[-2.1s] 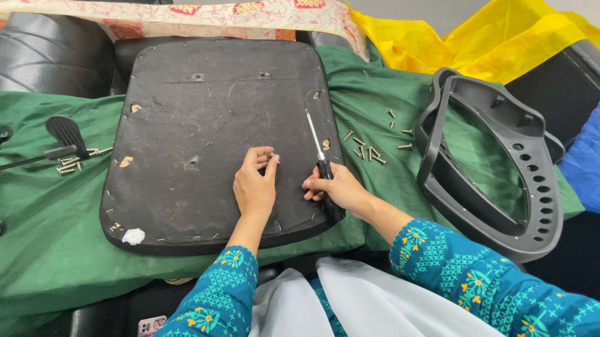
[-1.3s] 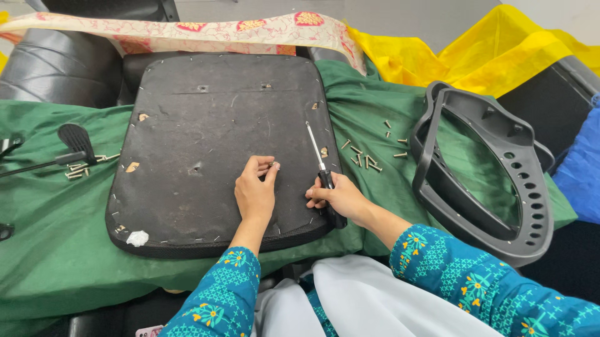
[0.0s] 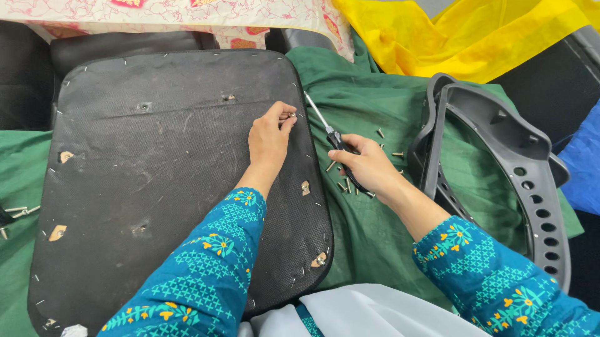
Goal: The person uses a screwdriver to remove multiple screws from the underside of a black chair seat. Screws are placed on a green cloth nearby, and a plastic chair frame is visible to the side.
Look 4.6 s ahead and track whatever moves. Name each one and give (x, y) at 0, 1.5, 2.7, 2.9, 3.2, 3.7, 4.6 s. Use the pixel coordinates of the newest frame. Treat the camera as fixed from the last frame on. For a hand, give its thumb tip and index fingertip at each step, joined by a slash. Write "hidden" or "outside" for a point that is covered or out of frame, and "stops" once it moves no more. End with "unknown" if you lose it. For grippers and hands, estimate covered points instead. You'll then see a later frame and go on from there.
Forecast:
black-handled screwdriver: (334, 138) (321, 87) (293, 73) (296, 75) (296, 74) (296, 77) (296, 81)
right hand: (330, 153)/(330, 145) (324, 77)/(336, 40) (289, 32)/(272, 1) (287, 34)/(281, 10) (302, 32)/outside (287, 38)/(280, 14) (295, 47)/(285, 17)

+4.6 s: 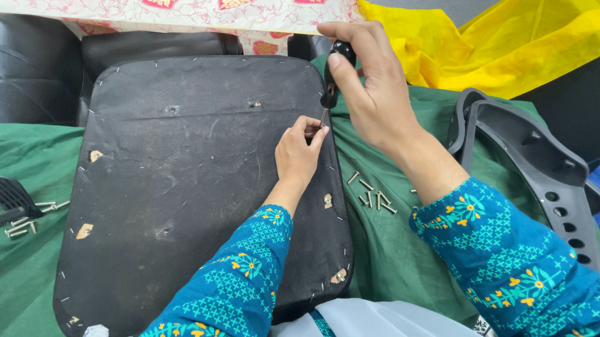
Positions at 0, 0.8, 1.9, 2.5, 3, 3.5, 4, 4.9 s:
black-handled screwdriver: (330, 95) (332, 91) (334, 89) (338, 89) (338, 95) (338, 110) (345, 112) (343, 111)
silver screw: (321, 129) (321, 129) (321, 129) (319, 129) (325, 140) (329, 156) (328, 159) (331, 153)
left hand: (325, 128)/(320, 128) (325, 129)/(318, 129) (324, 130)/(319, 128) (321, 130)/(315, 127) (314, 147)/(309, 130) (303, 176)/(295, 157) (293, 197)/(274, 170) (289, 197)/(274, 173)
right hand: (332, 62)/(324, 32) (339, 56)/(327, 31) (336, 48)/(328, 26) (349, 48)/(335, 15) (345, 51)/(332, 23) (345, 69)/(326, 39) (351, 67)/(341, 37) (351, 72)/(337, 45)

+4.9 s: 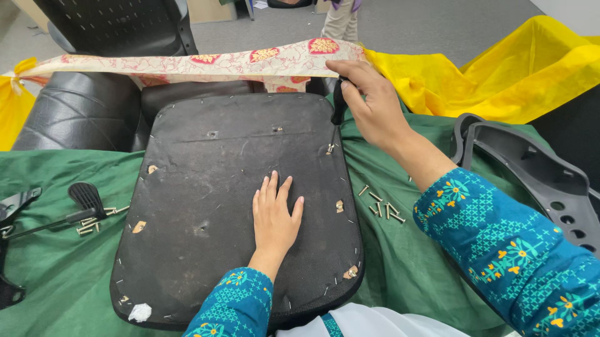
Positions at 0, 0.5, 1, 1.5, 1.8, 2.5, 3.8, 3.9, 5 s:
black-handled screwdriver: (337, 114) (335, 115) (336, 114) (343, 113) (350, 113) (343, 113) (339, 115) (338, 114) (342, 103)
left hand: (300, 198)/(287, 178) (299, 198)/(287, 177) (299, 198)/(287, 177) (299, 199)/(287, 178) (299, 199)/(287, 178) (299, 200)/(287, 180) (299, 201)/(287, 180) (299, 201)/(287, 180) (328, 145)/(327, 135)
right hand: (342, 84)/(330, 65) (332, 96)/(324, 71) (333, 96)/(329, 72) (339, 91)/(345, 69) (356, 82)/(354, 62) (350, 79)/(341, 59) (347, 82)/(338, 61) (341, 85)/(335, 67) (345, 85)/(340, 61)

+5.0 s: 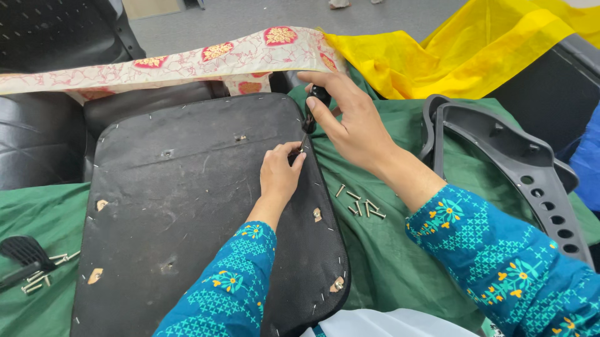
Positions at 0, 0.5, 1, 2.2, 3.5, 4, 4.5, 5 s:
black-handled screwdriver: (310, 123) (310, 120) (345, 134) (308, 191) (317, 196) stops
right hand: (311, 102)/(302, 76) (304, 105)/(299, 81) (356, 132)/(372, 127) (305, 206)/(303, 212) (313, 213)/(309, 214) stops

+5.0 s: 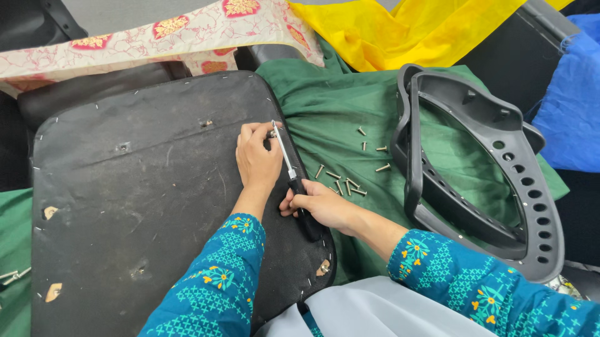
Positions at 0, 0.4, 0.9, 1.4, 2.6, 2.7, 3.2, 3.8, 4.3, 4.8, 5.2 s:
black-handled screwdriver: (295, 183) (290, 193) (290, 188) (291, 188) (281, 198) stops
left hand: (274, 136)/(276, 128) (280, 128)/(268, 137) (273, 139)/(275, 129) (278, 130)/(268, 137) (285, 132)/(274, 132) (287, 131)/(273, 134) (278, 137)/(278, 135) (280, 133)/(271, 140) (275, 143)/(276, 119) (282, 134)/(271, 130) (277, 141)/(274, 129)
right hand: (292, 201)/(287, 202) (289, 211)/(284, 207) (290, 207)/(284, 206) (291, 207)/(285, 207) (282, 218)/(278, 216) stops

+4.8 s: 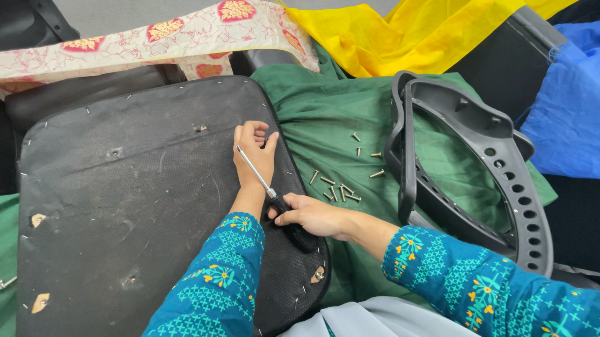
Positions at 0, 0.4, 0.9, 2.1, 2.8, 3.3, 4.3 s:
left hand: (277, 134)/(265, 130) (271, 141)/(268, 129) (272, 134)/(263, 141) (271, 140)/(267, 138) (276, 139)/(262, 123) (267, 142)/(269, 133) (279, 142)/(275, 129)

